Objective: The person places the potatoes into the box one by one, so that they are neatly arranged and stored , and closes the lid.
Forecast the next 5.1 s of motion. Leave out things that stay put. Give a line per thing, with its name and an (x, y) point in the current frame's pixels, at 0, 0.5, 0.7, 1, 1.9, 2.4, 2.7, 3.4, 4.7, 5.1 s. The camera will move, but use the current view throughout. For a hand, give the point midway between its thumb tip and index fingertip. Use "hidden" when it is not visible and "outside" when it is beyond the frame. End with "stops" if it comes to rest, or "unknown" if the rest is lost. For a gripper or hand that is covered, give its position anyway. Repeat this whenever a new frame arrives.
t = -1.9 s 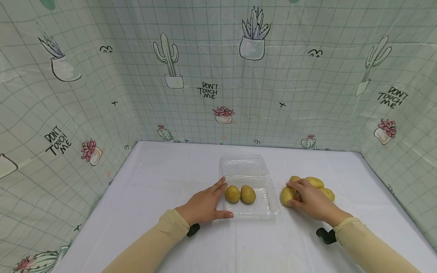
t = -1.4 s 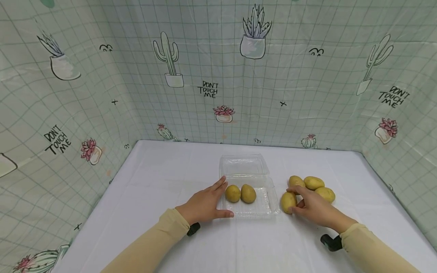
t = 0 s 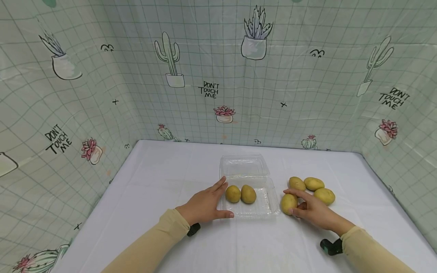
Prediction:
yellow potato: (288, 204) (289, 204) (289, 204) (289, 204) (289, 205) (290, 204) (291, 204) (279, 187) (261, 192) (260, 193)
right hand: (287, 200) (287, 200) (287, 200) (287, 199) (285, 200) (286, 201) (288, 200) (276, 186) (258, 192) (257, 193)

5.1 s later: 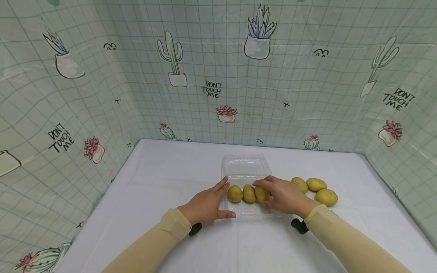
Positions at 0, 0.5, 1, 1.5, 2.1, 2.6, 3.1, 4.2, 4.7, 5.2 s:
right hand: (259, 193) (259, 193) (260, 193) (262, 192) (262, 194) (262, 193) (263, 193) (281, 196) (302, 196) (326, 194)

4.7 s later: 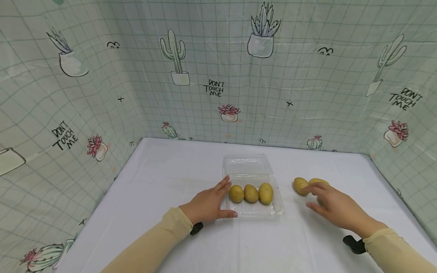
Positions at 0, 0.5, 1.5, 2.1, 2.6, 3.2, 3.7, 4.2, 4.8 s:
yellow potato: (330, 198) (330, 198) (329, 198) (329, 200) (328, 201) (327, 202) (323, 202) (311, 197) (282, 191)
right hand: (305, 197) (329, 194) (328, 195) (326, 197) (325, 198) (324, 198) (319, 199) (307, 193) (280, 189)

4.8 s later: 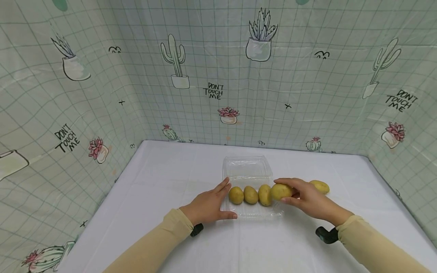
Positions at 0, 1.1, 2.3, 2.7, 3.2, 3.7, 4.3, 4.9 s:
yellow potato: (281, 192) (246, 202) (239, 206) stops
right hand: (279, 190) (244, 201) (240, 202) (240, 202) (240, 201) (240, 199) (241, 200) (249, 196)

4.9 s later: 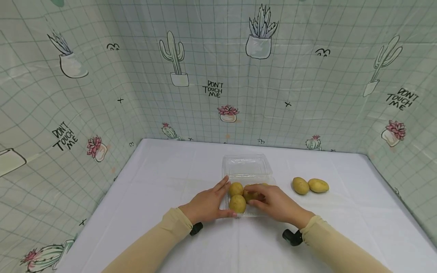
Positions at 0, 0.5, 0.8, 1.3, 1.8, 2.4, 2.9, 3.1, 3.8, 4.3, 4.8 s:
right hand: (248, 195) (274, 187) (290, 186) (308, 185) (306, 186) (303, 187) (298, 185) (296, 184) stops

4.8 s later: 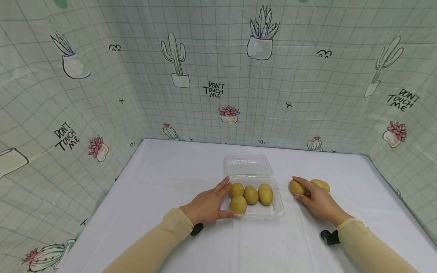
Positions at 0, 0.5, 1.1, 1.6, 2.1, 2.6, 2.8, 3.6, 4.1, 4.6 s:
yellow potato: (297, 188) (297, 188) (295, 189) (283, 187) (267, 198) (260, 204) (258, 205) stops
right hand: (295, 186) (294, 186) (293, 186) (280, 186) (264, 196) (258, 202) (257, 202) (256, 203) (255, 202) (256, 200)

